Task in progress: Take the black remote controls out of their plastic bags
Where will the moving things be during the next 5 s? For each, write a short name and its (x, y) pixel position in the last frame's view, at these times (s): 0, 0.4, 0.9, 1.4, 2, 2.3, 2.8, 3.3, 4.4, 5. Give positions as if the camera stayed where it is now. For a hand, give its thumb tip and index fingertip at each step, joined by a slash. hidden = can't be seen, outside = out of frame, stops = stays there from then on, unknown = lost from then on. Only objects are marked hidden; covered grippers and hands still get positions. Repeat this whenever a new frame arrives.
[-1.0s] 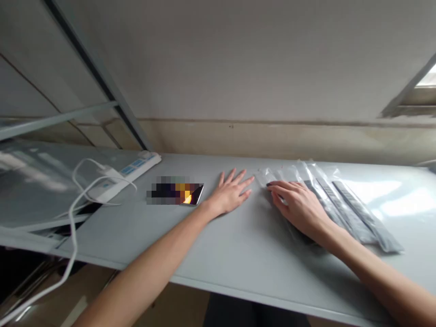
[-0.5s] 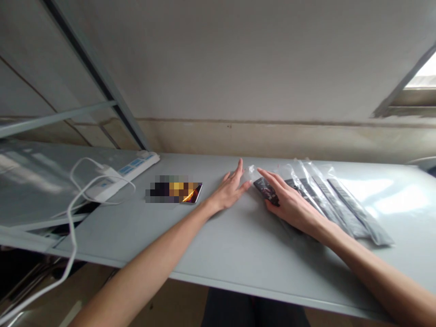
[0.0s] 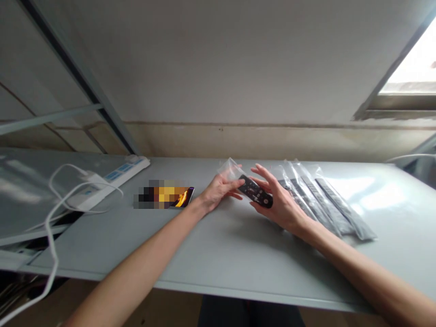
black remote control: (255, 192) (252, 168) (260, 172) (266, 173) (245, 184) (241, 184) (230, 201) (226, 217) (210, 217) (210, 217)
clear plastic bag: (248, 184) (244, 167) (254, 172) (264, 173) (268, 173) (310, 166) (277, 166) hidden (240, 182) (240, 183)
left hand: (246, 182)/(245, 168) (228, 163)/(225, 165) (237, 173)/(235, 168) (239, 176)/(237, 172) (242, 178)/(244, 181) (243, 181)/(243, 178) (248, 185)/(242, 178) (238, 199)/(241, 184) (229, 200)/(246, 184) (238, 190)/(245, 178)
right hand: (255, 201)/(255, 167) (270, 170)/(268, 175) (292, 160)/(291, 178) (305, 155)/(301, 164) (306, 154)/(305, 159) (347, 158)/(348, 158) (301, 160)/(303, 161) unknown

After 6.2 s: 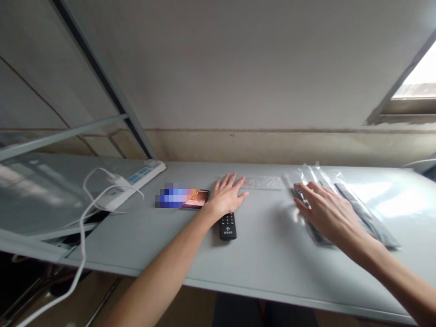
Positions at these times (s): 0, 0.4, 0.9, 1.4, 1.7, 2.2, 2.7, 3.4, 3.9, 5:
black remote control: (309, 214) (315, 212) (316, 207) (266, 168) (251, 171) (267, 172) (285, 166) (286, 166) (275, 177) (245, 198)
clear plastic bag: (306, 207) (312, 205) (313, 201) (256, 159) (241, 168) (257, 171) (280, 166) (282, 167) (291, 167) (285, 154)
left hand: (248, 193)/(244, 178) (247, 193)/(243, 180) (251, 193)/(244, 180) (261, 174)/(265, 171) (249, 168)/(251, 167) (247, 165)/(246, 169) (249, 166)/(252, 168) (256, 173)/(257, 177) (262, 176)/(261, 183) (264, 181)/(256, 173)
right hand: (298, 198)/(295, 189) (313, 207)/(314, 196) (315, 205)/(317, 209) (277, 181)/(266, 167) (277, 177)/(274, 168) (289, 166)/(299, 184) (321, 149)/(322, 153) (324, 149)/(321, 150) (330, 146)/(331, 149) (311, 159)/(309, 155)

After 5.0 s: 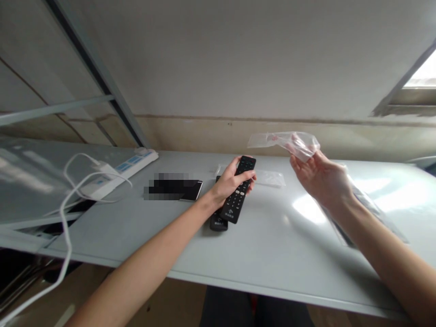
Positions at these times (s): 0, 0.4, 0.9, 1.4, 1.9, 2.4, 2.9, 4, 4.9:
black remote control: (238, 189) (243, 203) stops
black remote control: (341, 224) (341, 224) (341, 224) (341, 224) (341, 224) (341, 224) (341, 224) (339, 212) (344, 200)
clear plastic bag: (284, 143) (266, 156) (268, 168) (257, 171) stops
clear plastic bag: (339, 221) (339, 221) (339, 221) (339, 221) (339, 221) (339, 221) (339, 221) (334, 203) (335, 187)
left hand: (260, 172)/(252, 164) (254, 187)/(254, 172) (250, 185)/(250, 182) (249, 182)/(250, 174) (251, 181)/(248, 175) (252, 182)/(245, 172) (249, 181)/(242, 168) (261, 186)/(251, 170) (260, 185)/(254, 168)
right hand: (312, 149)/(310, 144) (292, 159)/(289, 155) (291, 164)/(296, 167) (285, 169)/(285, 164) (263, 188)/(258, 174) (263, 187)/(257, 176) (267, 184)/(259, 175) (322, 200)/(324, 185) (337, 195)/(332, 164)

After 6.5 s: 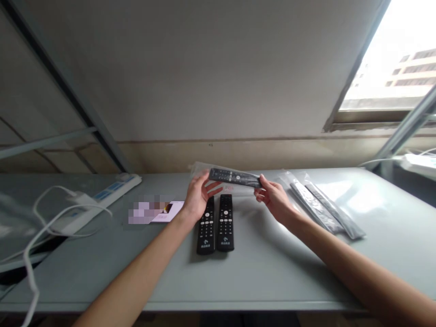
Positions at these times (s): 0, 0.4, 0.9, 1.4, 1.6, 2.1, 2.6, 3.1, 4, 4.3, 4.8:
black remote control: (236, 178) (239, 184) (234, 181) (240, 178) (245, 175) (236, 177) (211, 167) (212, 170) (205, 168) (201, 167) (201, 170)
clear plastic bag: (228, 176) (232, 181) (229, 180) (235, 178) (243, 176) (252, 168) (269, 164) (246, 180) (240, 182) (237, 181) (230, 183)
left hand: (212, 174)/(209, 172) (216, 178)/(214, 176) (210, 181)/(208, 178) (218, 175)/(217, 176) (221, 178)/(222, 177) (220, 177)/(217, 175) (215, 176)/(214, 171) (218, 178)/(216, 172) (212, 175)/(208, 169) (211, 173)/(204, 167) (209, 173)/(204, 169)
right hand: (259, 173)/(259, 187) (267, 165)/(263, 174) (251, 177)/(251, 190) (265, 165)/(275, 185) (277, 160)/(276, 171) (284, 156)/(284, 160) (292, 165)/(295, 169) (263, 173)/(263, 184) (260, 174)/(257, 183) (258, 179)/(257, 170) (247, 195)/(241, 194)

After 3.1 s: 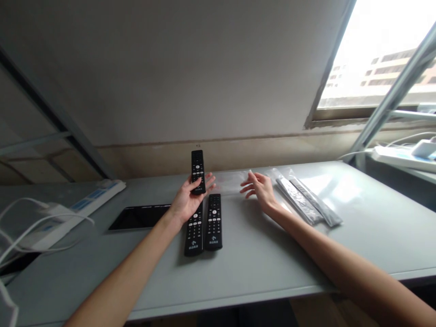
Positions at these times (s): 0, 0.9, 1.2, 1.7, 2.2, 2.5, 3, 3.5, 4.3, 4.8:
black remote control: (198, 172) (190, 170) (186, 169) (187, 172) (230, 187) (235, 199) (229, 221) stops
black remote control: (298, 199) (298, 199) (298, 199) (298, 199) (298, 199) (298, 199) (298, 199) (293, 198) (211, 181) (230, 177)
clear plastic bag: (230, 179) (226, 181) (223, 181) (215, 183) stops
clear plastic bag: (295, 194) (295, 194) (295, 194) (295, 194) (295, 194) (295, 194) (295, 194) (288, 193) (201, 174) (223, 178)
left hand: (204, 179)/(202, 173) (198, 176)/(194, 171) (197, 175)/(190, 169) (195, 175)/(190, 171) (228, 200)/(222, 207) (218, 198)/(213, 210) (220, 197)/(214, 208) (222, 197)/(215, 210) (211, 178)/(215, 184) (207, 176)/(206, 177)
right hand: (248, 171)/(249, 182) (246, 172)/(244, 181) (244, 177)/(244, 169) (235, 194)/(230, 193) (234, 180)/(235, 193) (229, 188)/(243, 199) (235, 192)/(246, 208) (296, 199)/(299, 192) (219, 194)/(220, 180) (255, 166)/(251, 174)

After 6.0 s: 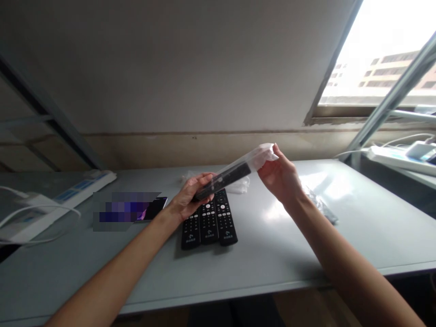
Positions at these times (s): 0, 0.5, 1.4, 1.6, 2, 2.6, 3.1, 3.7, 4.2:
black remote control: (223, 182) (200, 164) (183, 160) (185, 158) (182, 160) (205, 161) (244, 181) (236, 210) (237, 211)
clear plastic bag: (236, 169) (243, 159) (224, 176) (223, 176) (217, 178) stops
left hand: (213, 176)/(216, 177) (200, 168)/(199, 167) (189, 163)/(184, 162) (189, 164)/(183, 161) (186, 165)/(181, 163) (205, 171)/(202, 160) (220, 188)/(224, 186) (225, 207)/(219, 202) (222, 204)/(218, 201)
right hand: (272, 145)/(268, 148) (272, 166)/(271, 164) (240, 172)/(248, 168) (235, 175)/(243, 167) (232, 182)/(225, 173) (226, 180)/(221, 174) (241, 166)/(251, 183) (229, 196)/(249, 211) (237, 182)/(242, 190)

